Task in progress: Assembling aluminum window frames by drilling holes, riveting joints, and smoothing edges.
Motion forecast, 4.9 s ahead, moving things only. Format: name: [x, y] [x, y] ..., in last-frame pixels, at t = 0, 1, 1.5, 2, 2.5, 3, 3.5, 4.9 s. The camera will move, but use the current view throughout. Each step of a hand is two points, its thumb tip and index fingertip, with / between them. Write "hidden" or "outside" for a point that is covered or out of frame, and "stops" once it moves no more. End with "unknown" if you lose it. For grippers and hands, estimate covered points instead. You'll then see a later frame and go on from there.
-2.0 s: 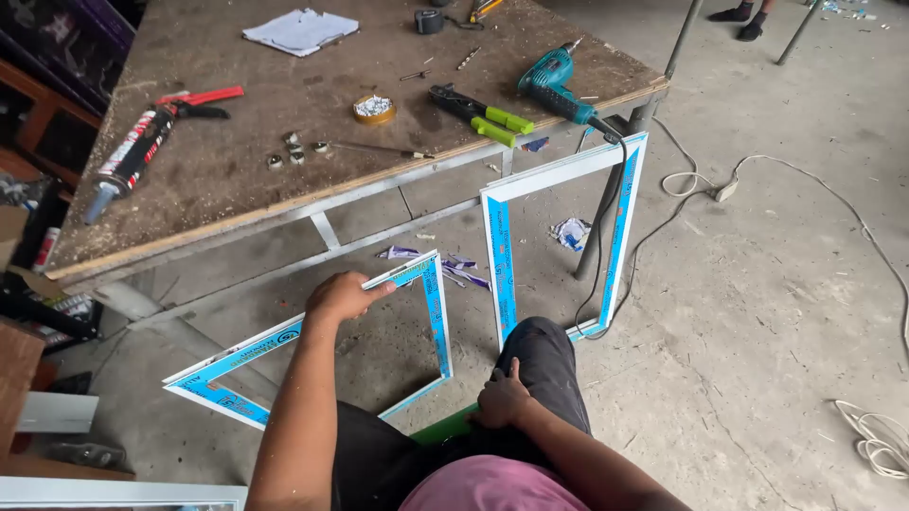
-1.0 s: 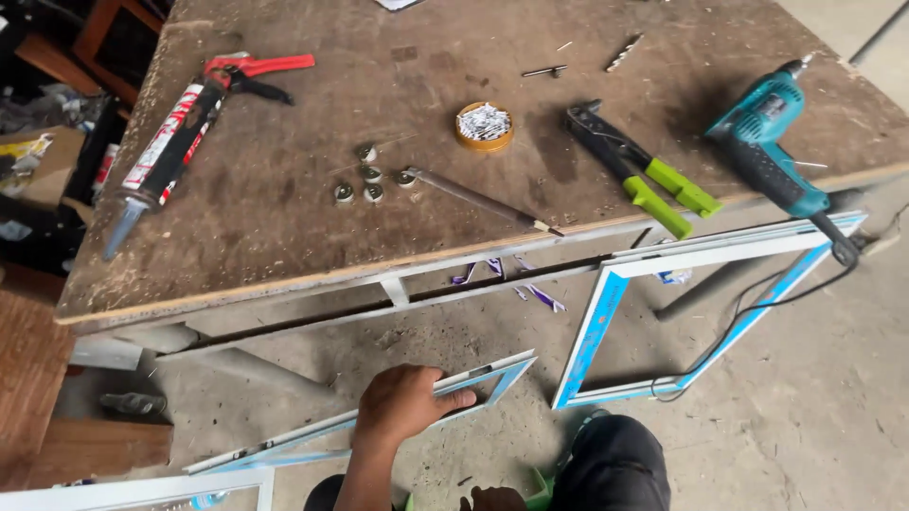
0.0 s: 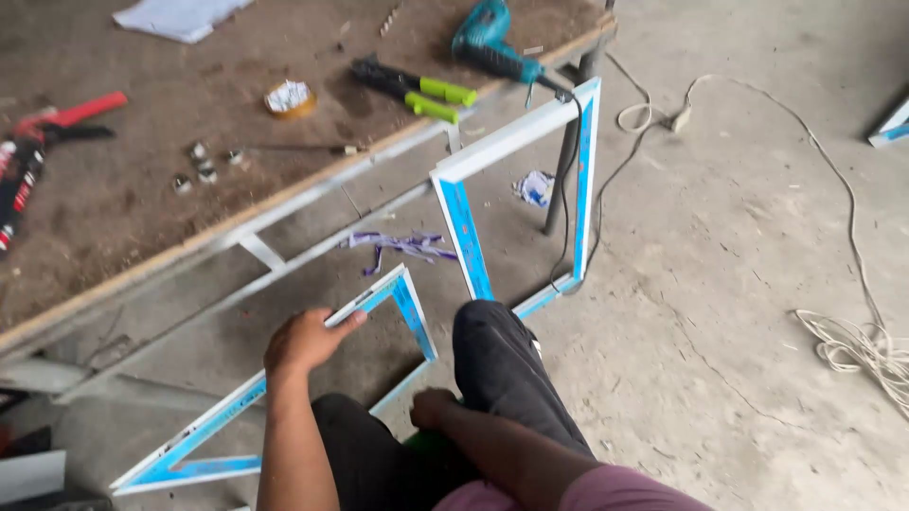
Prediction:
white aluminum frame with blue film: [305, 390] [295, 409] [277, 405] [279, 399] [289, 392] [273, 380] [282, 378] [269, 376]
small metal roller: [236, 158] [236, 158] [236, 158] [235, 156] [235, 154] [235, 152] hidden [355, 293]
green plastic stool: [423, 443] [434, 425] stops
left hand: [364, 316]/[338, 341] [367, 332]/[342, 334] [341, 321]/[325, 336] [349, 321]/[326, 335] [349, 332]/[331, 336] [355, 324]/[324, 343] [357, 321]/[338, 332] [350, 323]/[346, 314]

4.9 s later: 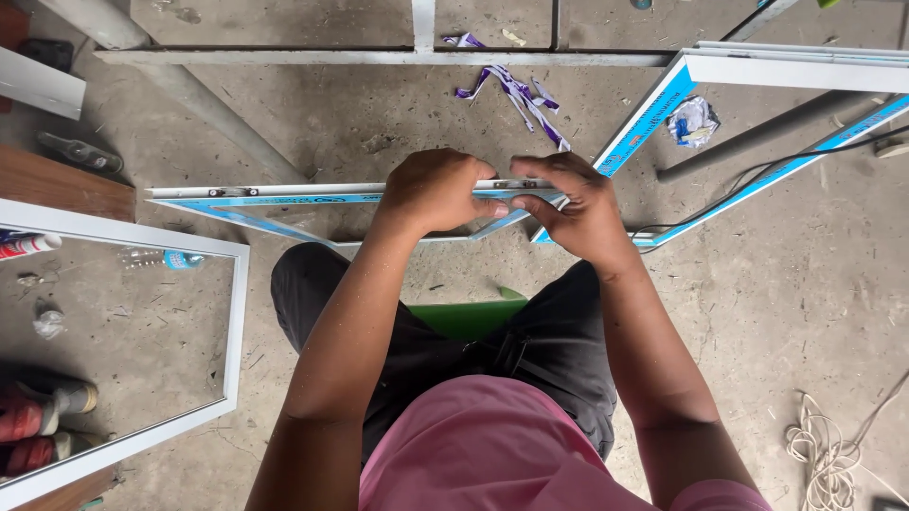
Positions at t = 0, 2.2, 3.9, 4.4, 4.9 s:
teal electric drill: hidden [847, 159] hidden hidden [684, 175]
small metal roller: [527, 183] [533, 194] [558, 181] [559, 185] [554, 196]
left hand: [495, 211]/[488, 191] [525, 193]/[485, 213] [546, 184]/[511, 216] [544, 195]/[490, 205] [539, 202]/[499, 229]
right hand: [514, 196]/[512, 171] outside/[893, 196] unknown

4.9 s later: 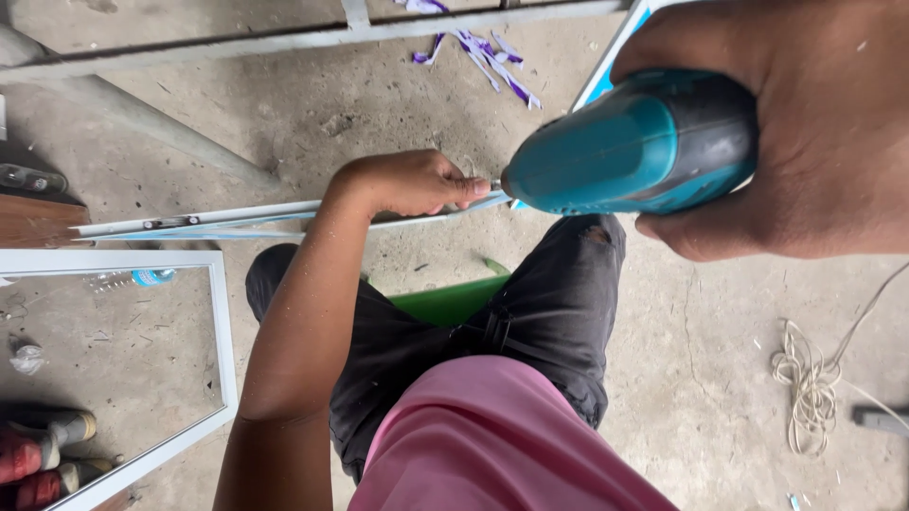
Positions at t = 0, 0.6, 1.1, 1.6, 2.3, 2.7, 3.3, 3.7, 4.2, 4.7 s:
white aluminum frame with blue film: [305, 217] [314, 222] [318, 219] [325, 219] [323, 214] [313, 210] [324, 212] [325, 214] [320, 213] [327, 224]
teal electric drill: [628, 146] [600, 152] [597, 153] outside outside stops
right hand: [650, 226]/[625, 107] [640, 236]/[611, 107] [645, 226]/[619, 136] outside outside outside outside outside outside outside

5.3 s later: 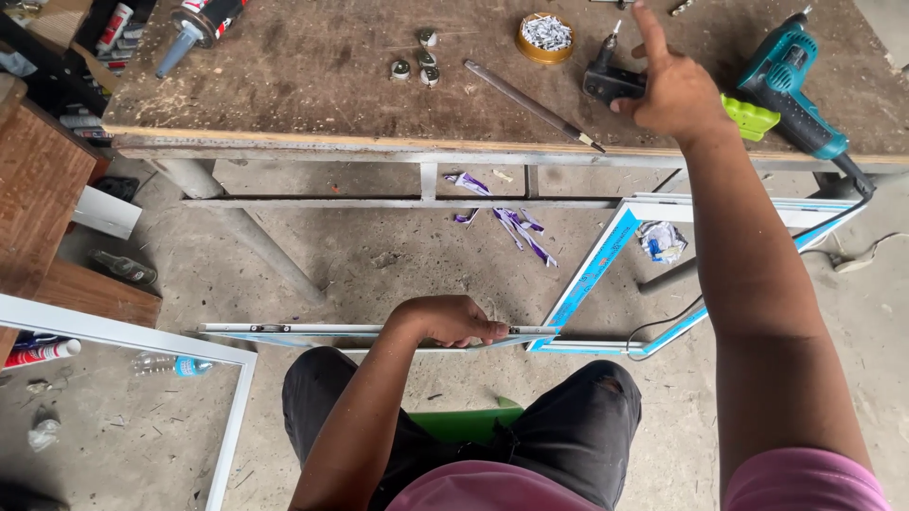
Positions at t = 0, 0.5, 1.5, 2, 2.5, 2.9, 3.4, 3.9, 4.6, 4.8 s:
white aluminum frame with blue film: [384, 338] [389, 341] [391, 327] [393, 322] [392, 318] [382, 325] stops
rivet gun with green handles: [679, 99] [694, 92] [682, 381] [737, 353] [644, 378] [615, 381] [630, 359] [624, 365] [657, 357] [633, 366]
small metal roller: [513, 331] [514, 332] [514, 310] [511, 302] [521, 301] [519, 308] hidden hidden hidden hidden
small white rivet: [618, 27] [614, 27] hidden hidden [638, 261] [523, 307] hidden hidden hidden hidden
left hand: [509, 331]/[483, 351] [508, 336]/[484, 353] [508, 310]/[486, 326] [507, 303]/[485, 320] [512, 302]/[491, 320] [512, 308]/[492, 324] [512, 309]/[491, 327] [511, 311]/[492, 326] [515, 316]/[490, 333] [511, 314]/[482, 329]
right hand: [621, 110]/[635, 9] [638, 104]/[610, 12] [670, 325]/[667, 319] [809, 370]/[727, 304] [634, 395]/[614, 349] [586, 392]/[584, 398] [590, 370]/[607, 374] [582, 373]/[605, 380] [590, 366]/[648, 374] [581, 376]/[608, 381]

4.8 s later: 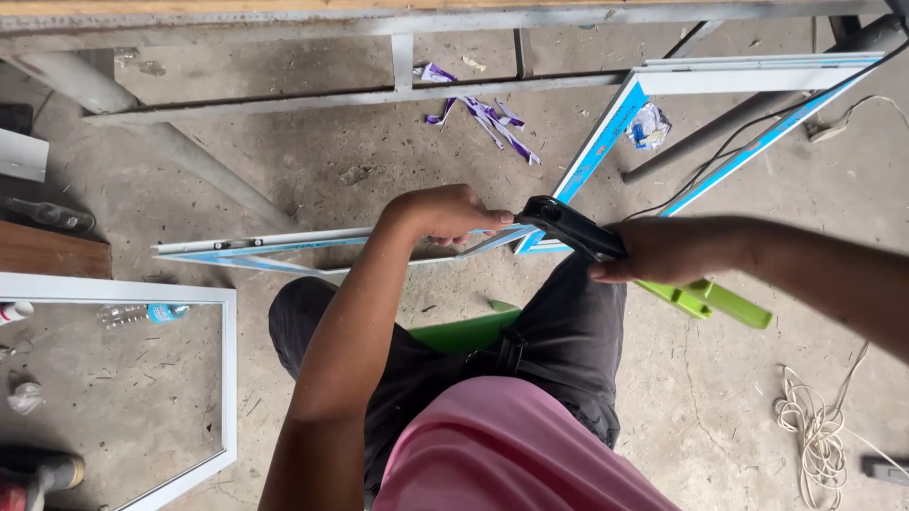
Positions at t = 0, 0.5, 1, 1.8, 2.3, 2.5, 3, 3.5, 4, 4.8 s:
white aluminum frame with blue film: [362, 251] [360, 252] [369, 255] [351, 253] [360, 249] [360, 250] [372, 242] [363, 186] [369, 170] [369, 170]
rivet gun with green handles: [636, 258] [666, 267] [623, 283] [626, 275] [654, 260] [630, 262] [636, 217] [708, 339] [749, 294] [703, 292]
left hand: [509, 218]/[476, 239] [508, 226]/[486, 243] [509, 237]/[482, 257] [499, 234]/[484, 249] [504, 219]/[485, 236] [508, 209]/[489, 228] [509, 211]/[487, 226] [469, 108]/[461, 104] outside outside
right hand: [590, 276]/[617, 277] [606, 277]/[655, 285] [580, 295]/[607, 288] [579, 295]/[603, 279] [597, 273]/[636, 284] [584, 272]/[611, 275] [602, 235]/[636, 234] [699, 338]/[715, 350] [733, 305]/[726, 321] [703, 280]/[689, 295]

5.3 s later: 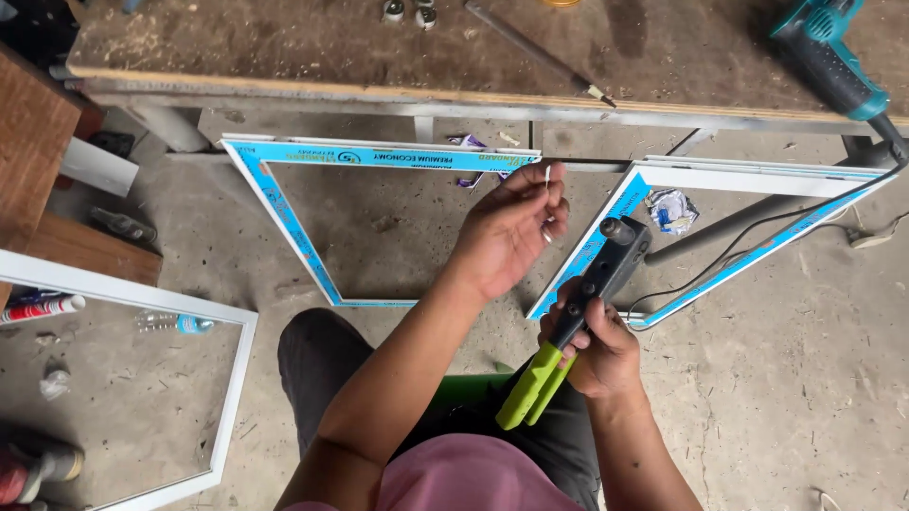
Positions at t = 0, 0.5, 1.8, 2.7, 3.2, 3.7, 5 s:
white aluminum frame with blue film: [391, 220] [391, 220] [391, 220] [382, 247] [379, 271] [380, 262] [378, 271]
teal electric drill: [831, 57] [831, 57] [831, 57] [831, 57] [828, 19] hidden [678, 233]
rivet gun with green handles: [579, 315] [537, 327] [558, 301] [685, 50] [699, 48] stops
small white rivet: [548, 176] [540, 224] hidden hidden hidden hidden hidden
left hand: [545, 192]/[563, 165] [550, 239]/[544, 205] [528, 334]/[507, 332] [467, 200]/[477, 189] [448, 262]/[496, 241] [455, 238]/[491, 223] [465, 256]/[489, 242]
right hand: [598, 305]/[561, 306] [558, 316]/[531, 316] [611, 324]/[552, 274] [690, 28]/[756, 19] [805, 23]/[814, 35] unknown

